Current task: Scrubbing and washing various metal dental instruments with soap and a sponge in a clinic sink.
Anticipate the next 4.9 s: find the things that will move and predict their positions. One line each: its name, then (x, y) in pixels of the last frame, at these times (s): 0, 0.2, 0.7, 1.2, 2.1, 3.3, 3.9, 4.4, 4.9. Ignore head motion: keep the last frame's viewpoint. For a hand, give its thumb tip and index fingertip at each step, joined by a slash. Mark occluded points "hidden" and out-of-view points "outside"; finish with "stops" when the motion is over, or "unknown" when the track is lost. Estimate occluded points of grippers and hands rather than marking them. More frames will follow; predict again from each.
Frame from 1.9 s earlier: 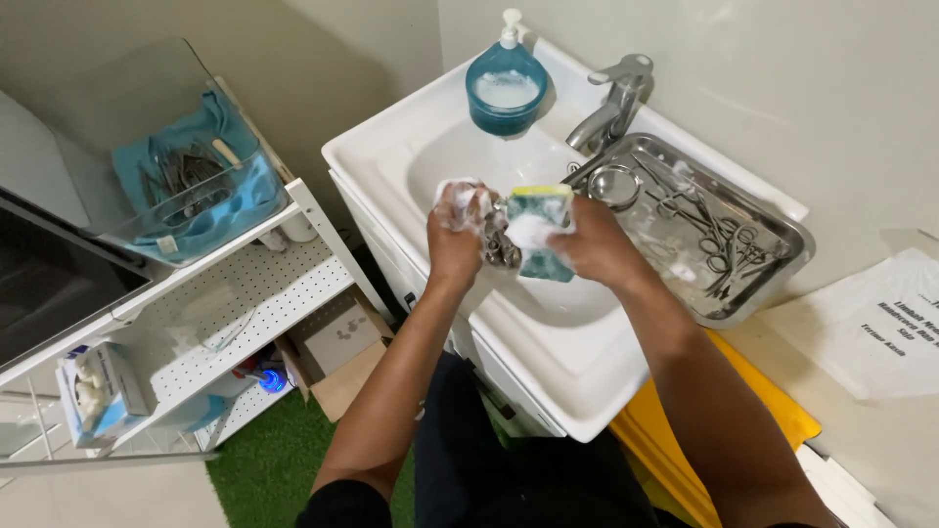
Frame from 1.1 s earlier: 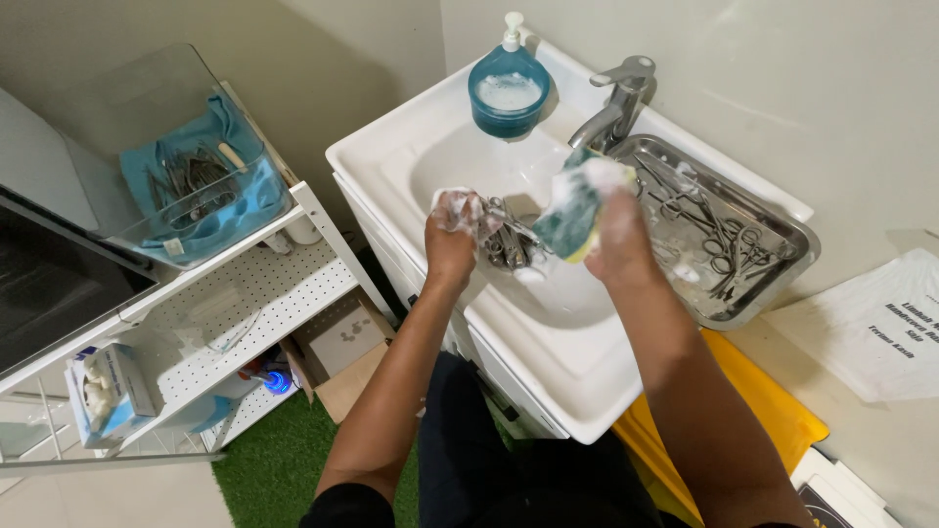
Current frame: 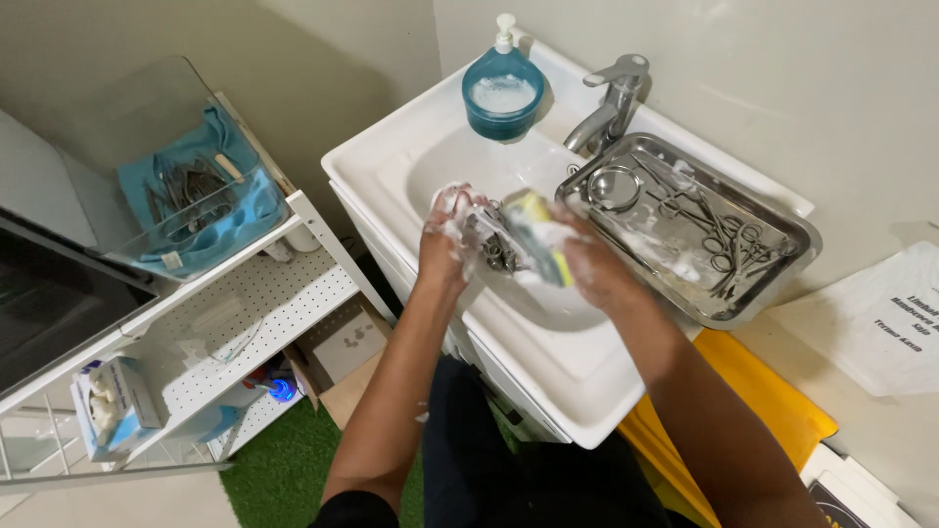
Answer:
yellow and green sponge: (537, 238) (533, 264) (518, 266) (530, 202) (576, 156) (588, 218) (580, 203) (563, 205) (519, 209)
steel ring-handled forceps: (491, 223) (488, 227) (492, 216) (506, 215) (529, 213) (482, 169) hidden hidden hidden
left hand: (469, 197)/(474, 189) (463, 187)/(469, 186) (473, 192)/(486, 178) (499, 198)/(532, 198) (511, 260)/(518, 224) (489, 194)/(471, 165) (469, 211)/(463, 212) (506, 238)/(516, 205) (508, 226)/(498, 205)
right hand: (546, 234)/(534, 202) (545, 262)/(532, 227) (533, 277)/(516, 240) (527, 240)/(533, 194) (571, 207)/(562, 171) (585, 219)/(589, 181) (581, 240)/(587, 185) (568, 228)/(591, 177) (547, 244)/(577, 195)

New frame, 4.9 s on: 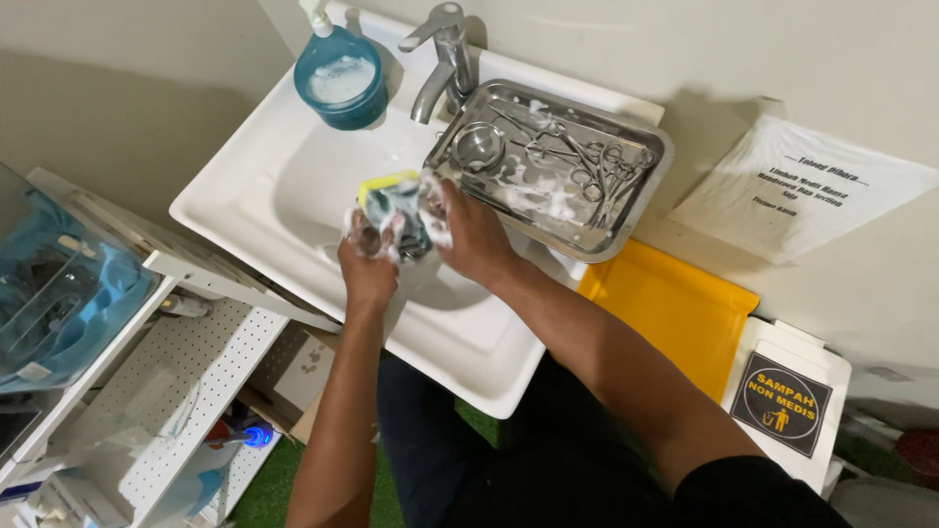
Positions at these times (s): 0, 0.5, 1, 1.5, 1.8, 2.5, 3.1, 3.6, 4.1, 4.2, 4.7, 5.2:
yellow and green sponge: (396, 210) (389, 218) (391, 211) (384, 147) (369, 134) (378, 142) (429, 187) (416, 183) (427, 181) stops
left hand: (392, 231)/(377, 212) (389, 232)/(385, 218) (390, 211)/(381, 212) (358, 145)/(378, 150) (346, 131)/(356, 118) (356, 137)/(362, 125) (422, 187)/(420, 182) (401, 178)/(395, 169) (411, 172)/(418, 176) (411, 173)/(419, 176) (403, 166)/(402, 159) (402, 177)/(404, 163)
right hand: (437, 236)/(446, 178) (443, 267)/(421, 207) (435, 256)/(419, 214) (403, 264)/(409, 209) (398, 301)/(413, 249) (379, 190)/(389, 164) (458, 238)/(437, 191) (448, 56)/(418, 43) (435, 68)/(418, 12) (445, 83)/(425, 28) (452, 67)/(430, 19) (447, 61)/(428, 19)

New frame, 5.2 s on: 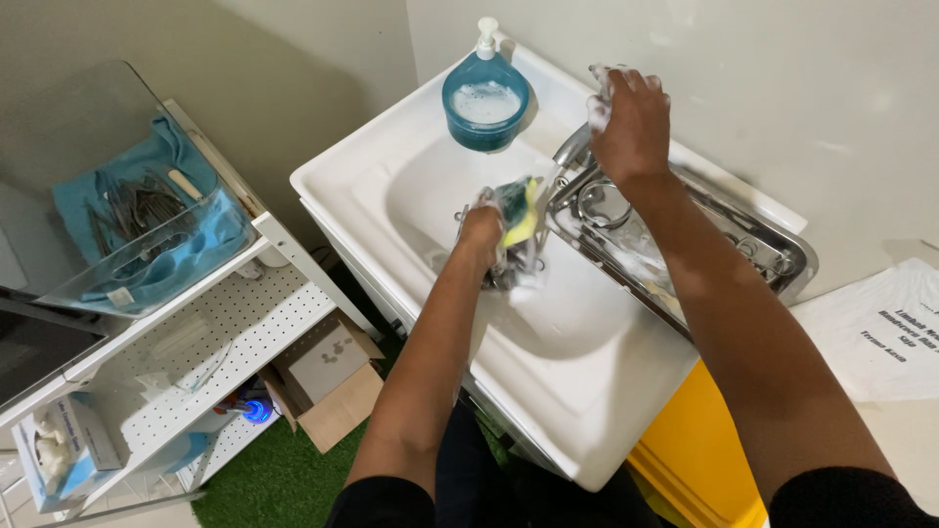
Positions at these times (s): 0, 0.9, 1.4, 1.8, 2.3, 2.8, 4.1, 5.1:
yellow and green sponge: (516, 211) (520, 214) (514, 205) (492, 195) (606, 126) (738, 170) (675, 189) (523, 161)
steel ring-handled forceps: hidden hidden hidden hidden hidden hidden (592, 187) (505, 227)
left hand: (496, 204)/(499, 190) (505, 204)/(515, 201) (513, 205)/(514, 208) (498, 212)/(484, 200) (588, 196)/(589, 136) (627, 223)/(623, 217) (588, 195)/(599, 186) (502, 261)/(503, 246)
right hand: (601, 116)/(599, 74) (602, 113)/(599, 77) (600, 117)/(593, 80) (594, 129)/(590, 102) (597, 179)/(609, 115) (731, 163)/(737, 145) (695, 192)/(731, 157) (543, 207)/(508, 184)

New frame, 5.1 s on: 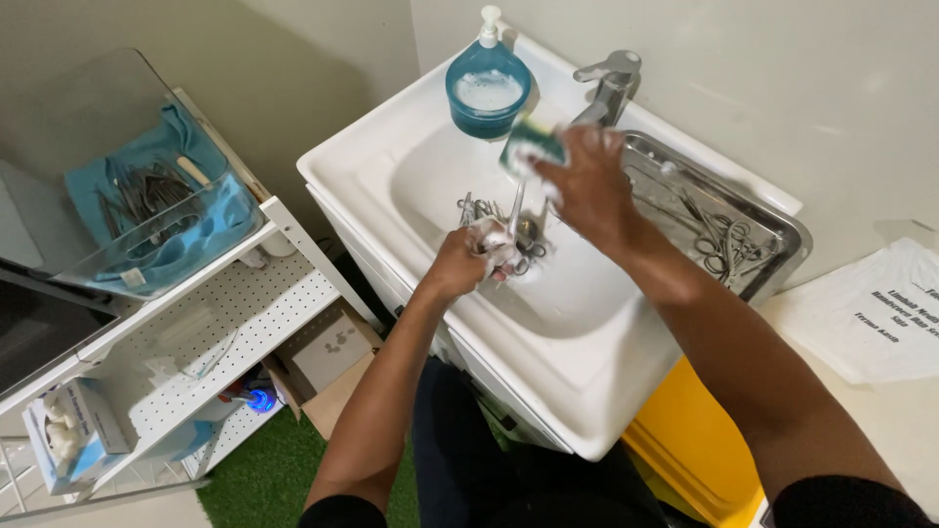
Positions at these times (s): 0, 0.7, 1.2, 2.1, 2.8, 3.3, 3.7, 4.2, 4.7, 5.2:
yellow and green sponge: (534, 153) (510, 186) (519, 240) (547, 207) (521, 211) (533, 240) (507, 227) (502, 258) (519, 226) (524, 233)
steel ring-handled forceps: (515, 217) (486, 185) (461, 215) (462, 212) (465, 204) (475, 197) (456, 192) (475, 197) (462, 196) (481, 200)
left hand: (512, 250)/(513, 236) (491, 215)/(499, 202) (451, 193)/(464, 190) (440, 182)/(457, 185) (454, 186)/(468, 191) (468, 184)/(482, 192) (440, 183)/(454, 183) (460, 182)/(475, 186) (447, 179)/(464, 181) (469, 186)/(485, 197)
right hand: (553, 197)/(520, 175) (518, 234)/(503, 176) (535, 285)/(512, 255) (529, 259)/(535, 226) (517, 272)/(511, 232) (542, 220)/(523, 217) (512, 264)/(507, 220) (503, 259)/(502, 230) (533, 227)/(522, 199) (531, 240)/(518, 215)

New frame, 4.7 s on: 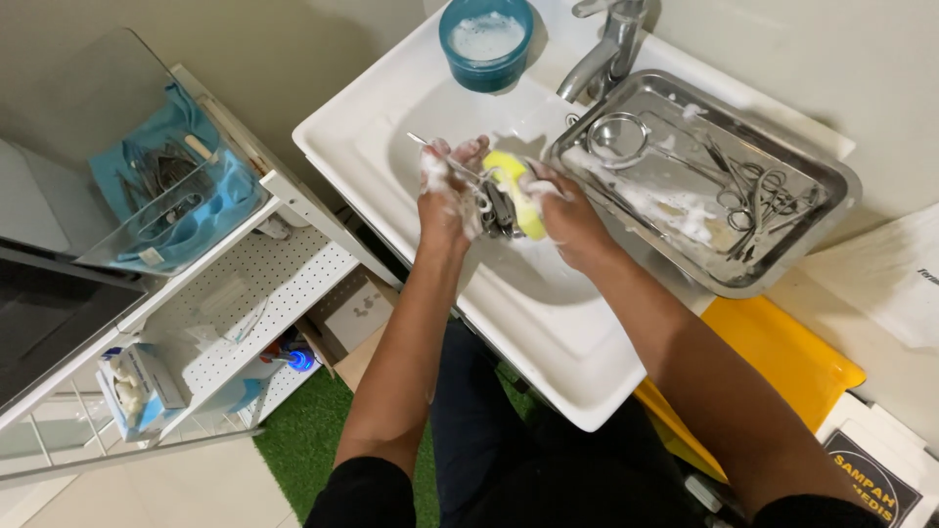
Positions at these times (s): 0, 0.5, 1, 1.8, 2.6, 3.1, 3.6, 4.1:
yellow and green sponge: (515, 192) (522, 199) (509, 228) (497, 170) (562, 126) (586, 115) (586, 110) (525, 179)
steel ring-handled forceps: (452, 164) (471, 167) (480, 171) hidden (512, 175) (513, 178) (503, 164) (477, 151)
left hand: (433, 147)/(453, 148) (457, 152)/(476, 164) (472, 158)/(493, 165) (491, 207)/(495, 178) (471, 160)/(518, 179) (462, 162)/(511, 183) (461, 162)/(509, 167) (482, 169)/(490, 153)
right hand: (529, 193)/(518, 162) (530, 206)/(515, 180) (511, 236)/(499, 214) (504, 212)/(521, 144) (565, 168)/(569, 105) (578, 153)/(588, 116) (569, 162)/(591, 104) (523, 202)/(534, 158)

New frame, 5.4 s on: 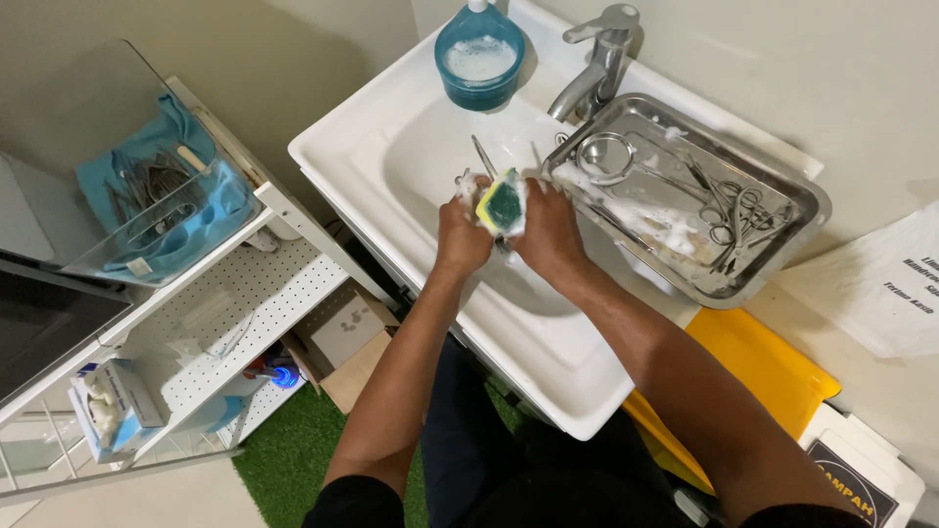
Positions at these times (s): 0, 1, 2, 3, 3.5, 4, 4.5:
yellow and green sponge: (502, 204) (535, 169) (519, 151) (483, 234) (556, 169) (515, 204) (532, 193)
steel ring-handled forceps: (487, 167) (478, 160) (472, 162) (447, 190) (463, 212) (463, 229) (475, 218)
left hand: (502, 208)/(492, 184) (500, 197)/(485, 161) (479, 190)/(476, 164) (423, 176)/(447, 161) (435, 169)/(472, 164) (396, 175)/(437, 203) (453, 171)/(482, 192)
right hand: (514, 232)/(523, 181) (525, 184)/(563, 151) (520, 203)/(514, 168) (492, 253)/(468, 210) (537, 180)/(554, 140) (517, 220)/(511, 179) (525, 205)/(524, 179)

